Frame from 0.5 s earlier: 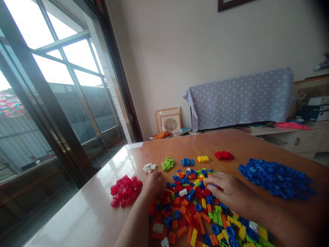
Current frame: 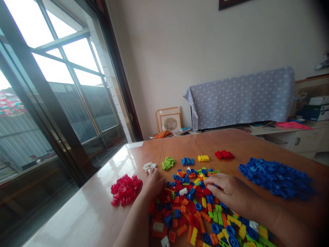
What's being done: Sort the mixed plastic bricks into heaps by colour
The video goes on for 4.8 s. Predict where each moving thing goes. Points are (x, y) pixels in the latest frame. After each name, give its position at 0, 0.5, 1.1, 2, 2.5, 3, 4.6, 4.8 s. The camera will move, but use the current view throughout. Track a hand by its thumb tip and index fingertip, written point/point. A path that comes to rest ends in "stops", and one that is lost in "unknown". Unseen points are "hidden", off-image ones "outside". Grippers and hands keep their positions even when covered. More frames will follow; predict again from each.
right hand: (210, 187)/(204, 186) (211, 187)/(204, 185) (211, 187)/(205, 187) (211, 187)/(206, 187) (211, 186)/(206, 186) (218, 177)/(210, 173) (234, 194)/(237, 197) (230, 193)/(236, 195)

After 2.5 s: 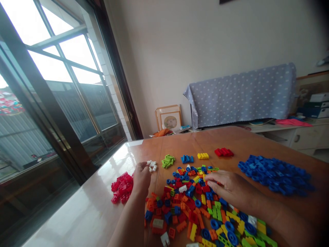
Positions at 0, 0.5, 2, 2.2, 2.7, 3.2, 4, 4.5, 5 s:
small blue brick: hidden hidden hidden hidden (236, 168) (269, 153) hidden hidden hidden
left hand: (149, 168)/(148, 163) (171, 176)/(172, 174) (182, 190)/(185, 190) (183, 189)/(184, 190) (182, 186)/(183, 187) (183, 183)/(182, 187) (182, 183)/(179, 188) (181, 183)/(180, 188) (181, 186)/(182, 187)
right hand: (210, 183)/(205, 183) (217, 174)/(209, 170) (233, 191)/(236, 194) (229, 190)/(235, 192) (240, 169)/(237, 169) (272, 151)/(267, 150) (266, 154)/(263, 152) (251, 152)/(247, 154) (215, 186)/(212, 182)

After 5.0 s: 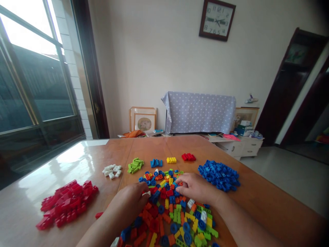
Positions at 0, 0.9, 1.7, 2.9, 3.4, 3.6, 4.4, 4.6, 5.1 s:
small blue brick: (178, 184) (209, 161) (207, 162) hidden hidden hidden hidden hidden hidden
left hand: (147, 194)/(147, 195) (147, 192)/(146, 196) (148, 193)/(145, 198) (149, 192)/(147, 197) (144, 192)/(142, 197) (140, 193)/(140, 197) unknown
right hand: (179, 190)/(177, 186) (212, 162)/(209, 159) (213, 162)/(208, 159) (211, 165)/(204, 157) (196, 167)/(192, 163) (188, 178)/(185, 178) (180, 195)/(175, 196) (182, 192)/(180, 194) (185, 215)/(185, 205)

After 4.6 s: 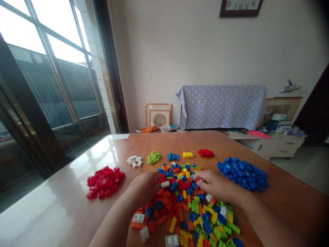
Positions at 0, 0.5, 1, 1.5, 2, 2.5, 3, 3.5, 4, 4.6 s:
left hand: (158, 184)/(159, 187) (156, 184)/(159, 183) (163, 187)/(162, 187) (167, 188)/(166, 191) (162, 186)/(164, 187) (161, 187)/(164, 188) (168, 188)/(170, 191) (163, 185)/(168, 188) (159, 184)/(163, 182) (163, 186)/(165, 181)
right hand: (200, 184)/(198, 186) (203, 205)/(204, 196) (195, 193)/(198, 193) (199, 177)/(199, 180) (212, 176)/(211, 178) (215, 186)/(214, 186) (200, 187)/(197, 187) (205, 179)/(203, 181) (212, 186)/(214, 186) (206, 211)/(202, 204)

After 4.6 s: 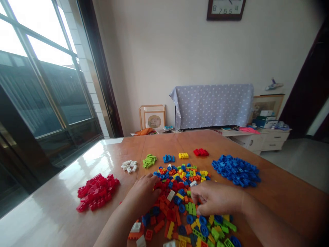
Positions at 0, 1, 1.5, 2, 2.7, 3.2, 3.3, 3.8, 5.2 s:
lime green brick: (190, 208) (190, 208) (190, 208) (190, 208) (190, 208) (189, 209) (189, 209) (189, 206) (179, 189)
lime green brick: (194, 209) (194, 209) (194, 209) (196, 204) (193, 204) (192, 204) (193, 204) (194, 203) (185, 189)
left hand: (159, 190)/(161, 186) (160, 189)/(161, 186) (160, 191)/(160, 188) (162, 189)/(164, 186) (163, 189)/(163, 187) (163, 190)/(164, 188) (163, 191)/(164, 189) (165, 192)/(164, 189) (177, 188)/(177, 187)
right hand: (203, 212)/(199, 206) (199, 210)/(197, 202) (197, 205)/(198, 200) (202, 210)/(199, 201) (200, 211)/(189, 205) (201, 210)/(190, 207) (201, 211)/(191, 208) (195, 209)/(195, 205) (187, 191)/(183, 191)

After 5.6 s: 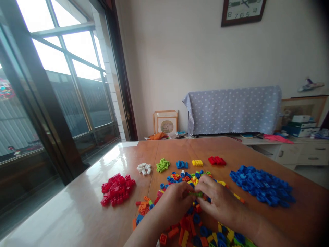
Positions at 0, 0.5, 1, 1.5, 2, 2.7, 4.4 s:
lime green brick: (196, 194) (159, 165) (146, 166) (146, 168) (149, 169) (149, 169) hidden
lime green brick: (200, 194) (196, 181) (174, 170) (159, 163) (160, 164) (161, 164) hidden
left hand: (192, 197)/(195, 197) (162, 171)/(162, 172) (148, 166)/(148, 167) (147, 166)/(146, 169) (151, 167)/(149, 169) (146, 167)/(145, 168) (157, 167)/(156, 167)
right hand: (201, 197)/(197, 197) (199, 188)/(195, 181) (176, 173)/(172, 171) (163, 166)/(161, 165) unknown

